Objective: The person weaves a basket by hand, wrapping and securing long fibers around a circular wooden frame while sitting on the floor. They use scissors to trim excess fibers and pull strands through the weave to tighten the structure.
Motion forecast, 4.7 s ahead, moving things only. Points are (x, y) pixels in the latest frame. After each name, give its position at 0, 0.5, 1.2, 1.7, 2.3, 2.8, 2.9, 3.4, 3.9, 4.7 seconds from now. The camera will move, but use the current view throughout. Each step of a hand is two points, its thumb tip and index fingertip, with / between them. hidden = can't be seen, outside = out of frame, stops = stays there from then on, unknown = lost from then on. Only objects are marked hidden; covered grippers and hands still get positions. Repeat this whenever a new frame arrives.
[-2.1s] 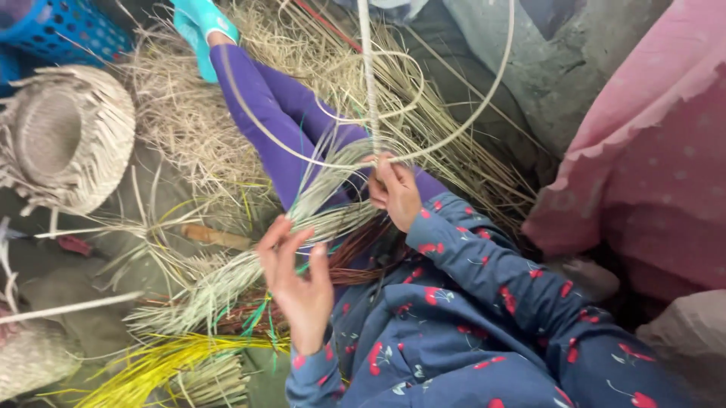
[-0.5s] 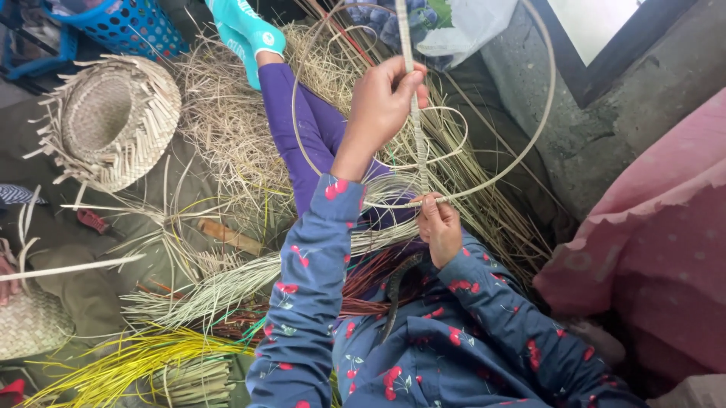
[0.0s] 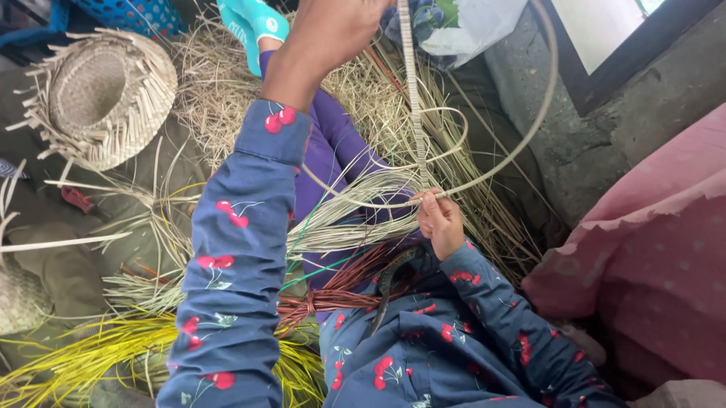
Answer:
hoop frame with cream-wrapped stick: (411, 74) (478, 60) outside (328, 34) (310, 21) (306, 59) (307, 85) (293, 74) (281, 83) (341, 168)
hoop frame with red-wrapped stick: hidden hidden outside outside outside (302, 6) (302, 38) (280, 19) (266, 53) (266, 53)
curved black knife: (386, 286) (386, 286) hidden hidden hidden hidden hidden hidden (406, 280) hidden
right hand: (430, 193)/(413, 200) (472, 159)/(457, 166) outside unknown

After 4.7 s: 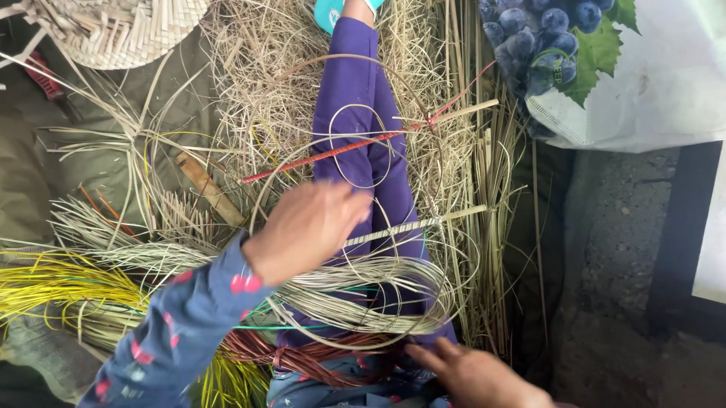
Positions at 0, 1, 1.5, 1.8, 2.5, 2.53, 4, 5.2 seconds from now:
hoop frame with red-wrapped stick: (340, 151) (329, 143) (335, 136) (341, 139) (330, 136) (330, 135) (329, 146) (315, 155)
curved black knife: hidden (433, 142) (441, 146) (475, 145) (475, 162) (474, 161) (456, 143) (473, 142)
left hand: (364, 208)/(355, 210) (405, 133)/(401, 137) (419, 119)/(408, 125) (419, 112)/(420, 109) (452, 120)/(453, 124) (453, 115)/(455, 121) (436, 146)/(426, 155) (425, 121)/(413, 125)
right hand: (456, 384)/(414, 349) (443, 156)/(439, 141) (444, 158)/(441, 138) (484, 159)/(482, 140) (484, 168)/(476, 158) (483, 168)/(476, 158) (450, 161)/(461, 142) (467, 125)/(482, 159)

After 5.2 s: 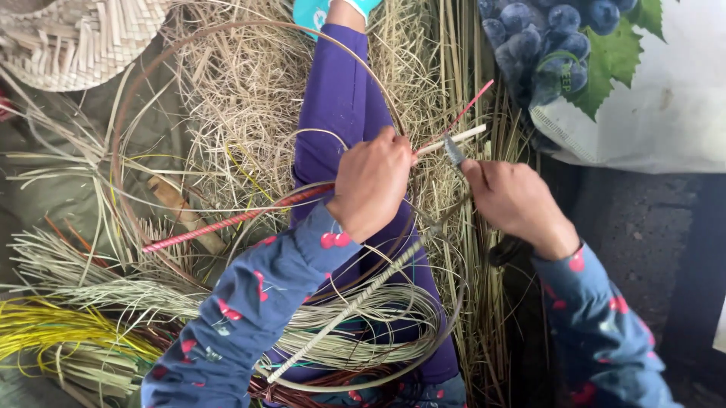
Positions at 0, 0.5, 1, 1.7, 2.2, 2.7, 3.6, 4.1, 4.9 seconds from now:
hoop frame with cream-wrapped stick: (357, 300) (357, 300) (357, 300) (357, 300) outside (223, 197) (467, 68) (482, 99) (502, 117)
hoop frame with red-wrapped stick: (289, 201) (300, 215) (303, 214) (300, 196) (300, 196) (300, 196) (462, 77) (474, 114) (483, 118)
curved black knife: (471, 181) (441, 180) (454, 200) (539, 259) hidden hidden hidden hidden hidden
left hand: (415, 160)/(402, 162) (420, 163)/(407, 165) (419, 162)/(411, 167) (378, 302)/(357, 291) (322, 388)/(331, 372) (246, 190)/(257, 161) (452, 91)/(455, 61) (471, 112)/(468, 71) (471, 228)/(475, 226)
right hand: (464, 163)/(481, 199) (426, 143)/(441, 185) (425, 149)/(444, 195) (524, 262)/(535, 263) (518, 260)/(529, 247) (435, 262)/(415, 252) outside/(361, 363) (503, 305)/(504, 299) (461, 274)/(471, 265)

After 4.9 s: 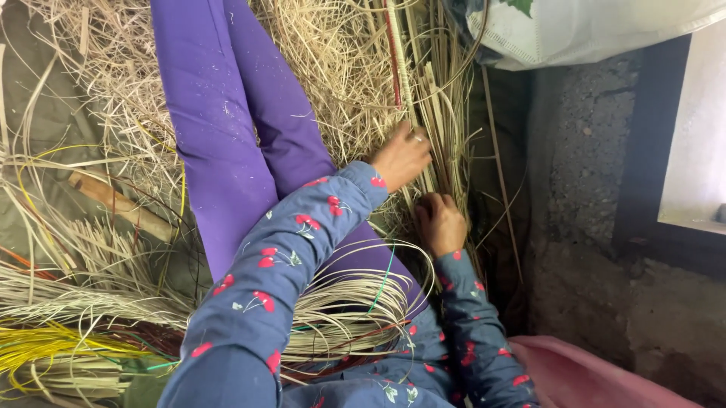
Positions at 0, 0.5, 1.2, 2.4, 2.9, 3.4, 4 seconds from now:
hoop frame with cream-wrapped stick: (396, 23) (396, 23) (396, 23) outside outside (417, 26) (417, 26)
hoop frame with red-wrapped stick: (390, 34) (390, 34) (390, 34) outside outside (401, 37) (401, 37)
long cane strip: hidden hidden hidden (451, 165) (463, 77) (552, 37) (317, 104)
left hand: (417, 161)/(421, 158) (394, 153)/(401, 147) (428, 157)/(426, 154) (344, 17)/outside (372, 64)/(375, 53) (378, 159)/(385, 121) (258, 89)/(177, 48)
right hand: (420, 211)/(428, 199) (435, 232)/(431, 226) (430, 220)/(430, 203) (444, 254)/(441, 253) (454, 241)/(449, 231) (474, 226)/(462, 221) (410, 189)/(398, 184)

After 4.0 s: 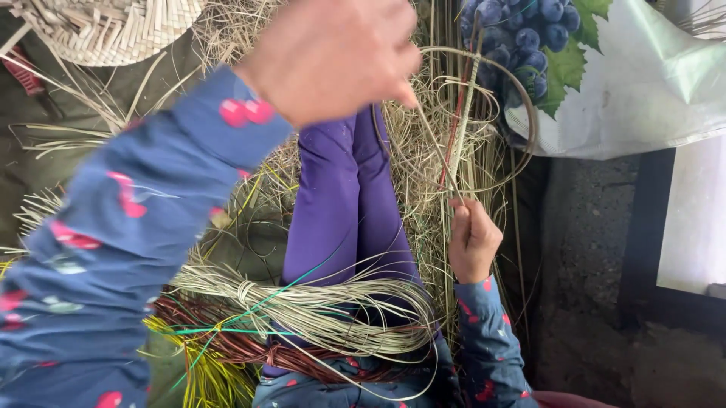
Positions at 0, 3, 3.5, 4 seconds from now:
long cane strip: (425, 122) (371, 270) (364, 344) outside
left hand: (407, 98)/(378, 63) outside unknown

